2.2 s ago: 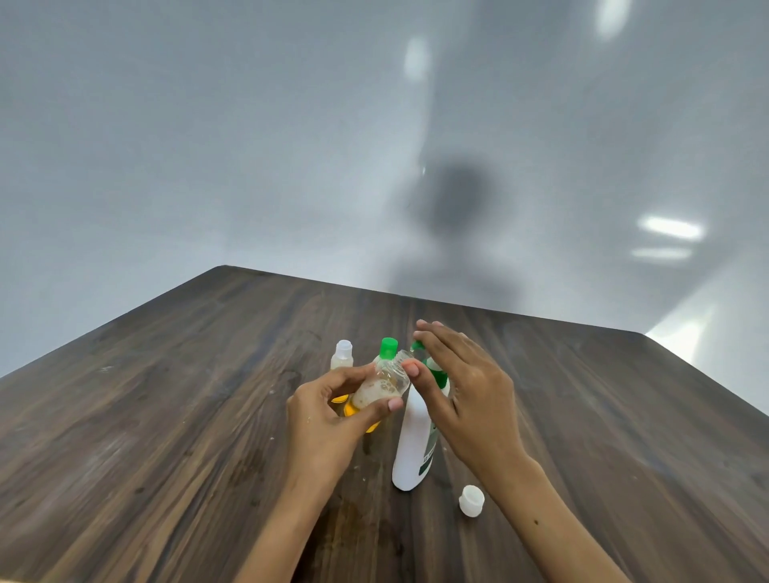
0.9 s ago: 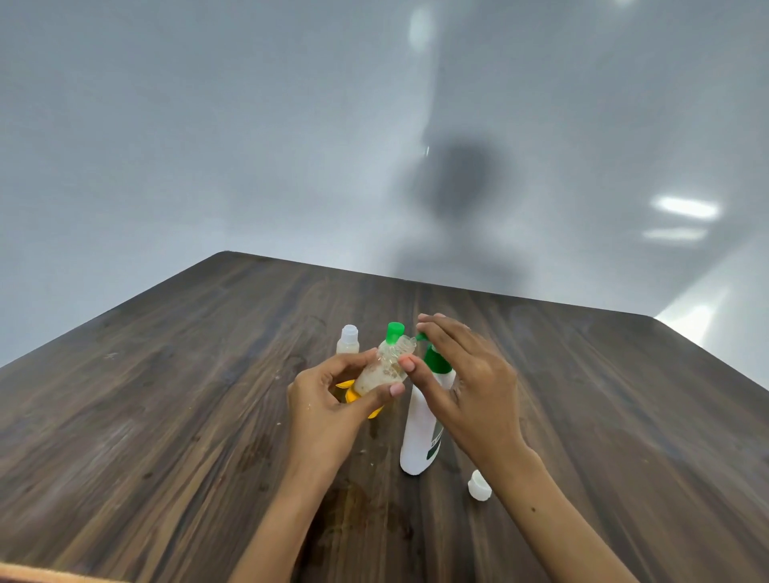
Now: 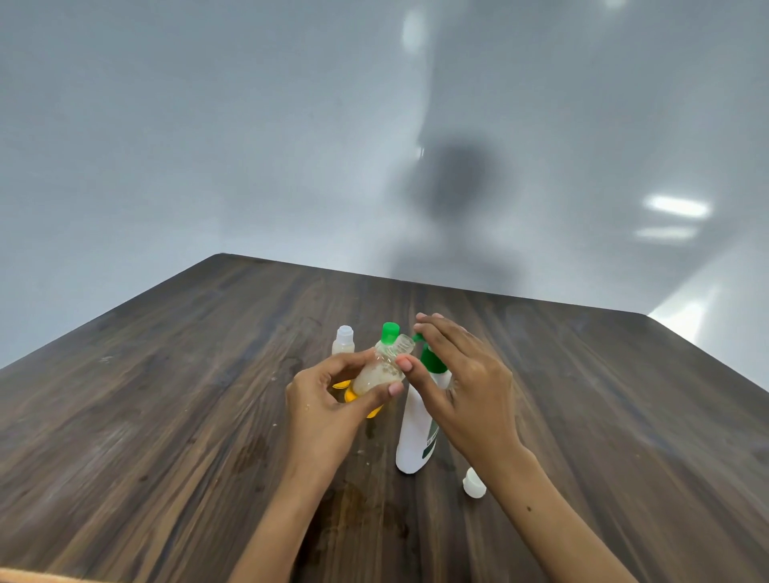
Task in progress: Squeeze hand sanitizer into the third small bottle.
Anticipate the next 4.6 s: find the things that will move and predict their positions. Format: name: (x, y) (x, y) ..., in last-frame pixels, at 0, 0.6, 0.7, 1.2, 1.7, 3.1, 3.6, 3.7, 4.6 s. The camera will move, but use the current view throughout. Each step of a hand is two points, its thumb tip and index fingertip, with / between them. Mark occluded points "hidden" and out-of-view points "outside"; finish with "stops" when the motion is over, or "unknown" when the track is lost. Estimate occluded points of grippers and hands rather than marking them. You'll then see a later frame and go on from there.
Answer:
right hand: (403, 350)/(417, 324) (407, 344)/(419, 319) (405, 350)/(416, 324) (405, 348)/(416, 324) (407, 344)/(418, 319) (438, 341)/(421, 316) (434, 341)/(419, 315) (432, 346)/(419, 320) (432, 338)/(418, 319)

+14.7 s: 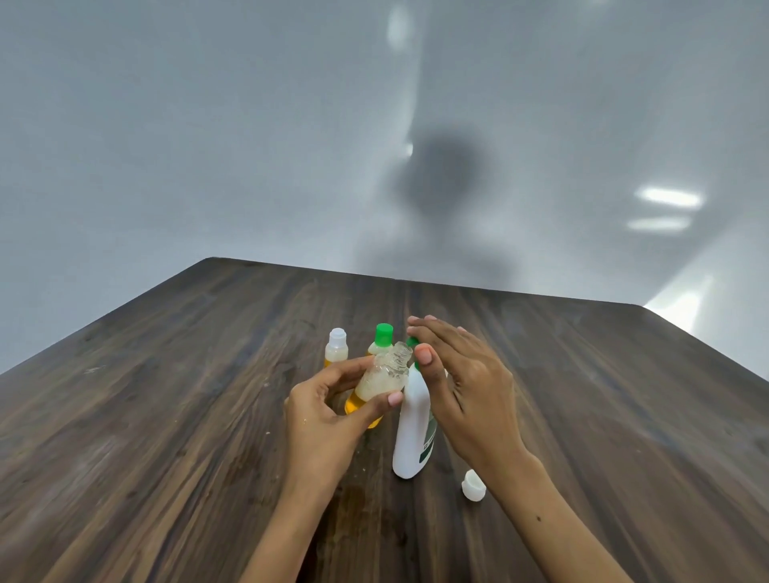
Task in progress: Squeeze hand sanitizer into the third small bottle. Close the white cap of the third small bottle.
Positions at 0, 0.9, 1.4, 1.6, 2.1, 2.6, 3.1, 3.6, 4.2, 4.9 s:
small clear round bottle: (379, 383) (374, 383) (372, 408) (366, 453) (363, 499) (353, 485) stops
white bottle cap: (473, 486) (473, 486) (473, 486) (473, 486) (454, 498) (389, 459) (356, 426) (356, 443) (355, 449) (355, 451)
left hand: (402, 396)/(378, 358) (399, 399)/(377, 357) (389, 422)/(372, 382) (384, 469)/(360, 416) (384, 514)/(362, 455) (373, 504)/(348, 448) (375, 509)/(347, 459) stops
right hand: (423, 341)/(407, 325) (418, 340)/(405, 320) (479, 374)/(476, 333) (484, 480)/(469, 450) (455, 511)/(446, 497) (392, 459)/(378, 434) (362, 432)/(356, 405) (354, 458)/(352, 427) (355, 451)/(349, 428) (357, 452)/(341, 432)

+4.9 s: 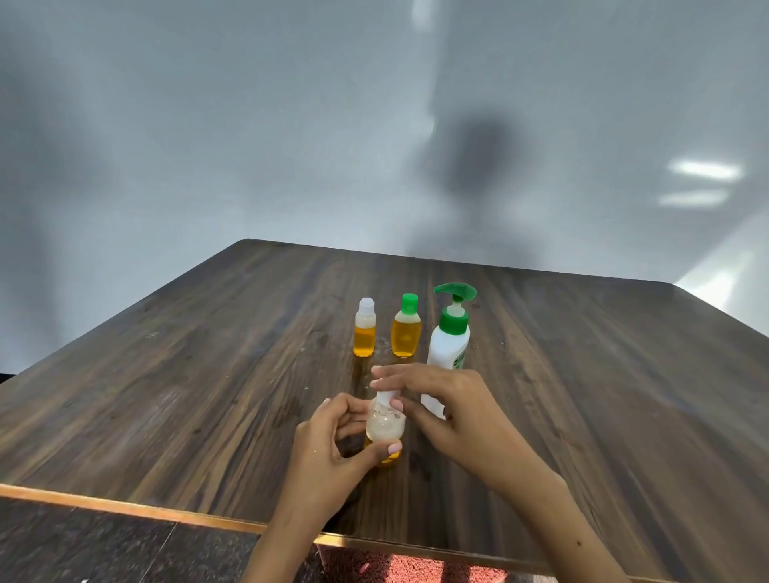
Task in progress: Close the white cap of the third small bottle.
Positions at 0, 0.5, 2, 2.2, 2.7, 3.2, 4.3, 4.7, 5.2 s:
small clear round bottle: (386, 428) (386, 428) (385, 430) (385, 431) (386, 431) (347, 384) (338, 329) stops
white bottle cap: (387, 396) (390, 391) (389, 390) (386, 403) (386, 401) (347, 352) (338, 300) stops
white Dettol bottle with green pump: (448, 352) (448, 352) (448, 352) (448, 352) (448, 352) (448, 352) (448, 352) (458, 365) (471, 347)
left hand: (404, 445)/(381, 411) (400, 449)/(378, 410) (402, 434)/(390, 392) (408, 433)/(389, 389) (408, 434)/(394, 395) (360, 390)/(346, 352) (367, 341)/(349, 303) (434, 351)/(430, 313) (452, 343)/(440, 306)
right hand: (388, 395)/(374, 379) (376, 405)/(374, 380) (374, 398)/(387, 382) (389, 401)/(367, 378) (385, 397)/(369, 384) (416, 394)/(409, 361) (417, 362)/(470, 325) (464, 354)/(479, 322) (480, 356)/(495, 319)

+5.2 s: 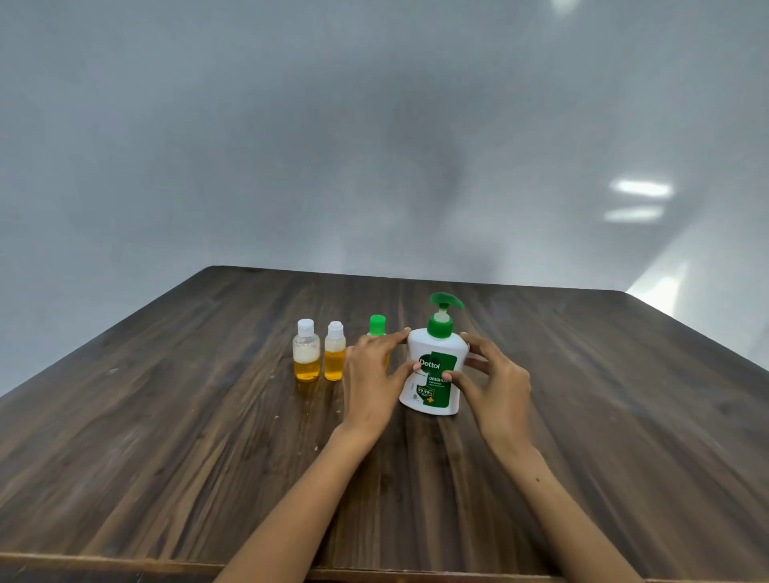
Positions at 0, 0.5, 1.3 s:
white Dettol bottle with green pump: (435, 365) (439, 344) (433, 344)
left hand: (419, 362)/(406, 327) (421, 362)/(410, 321) (333, 397)/(333, 370)
right hand: (446, 373)/(458, 337) (446, 354)/(458, 319) (446, 351)/(458, 316)

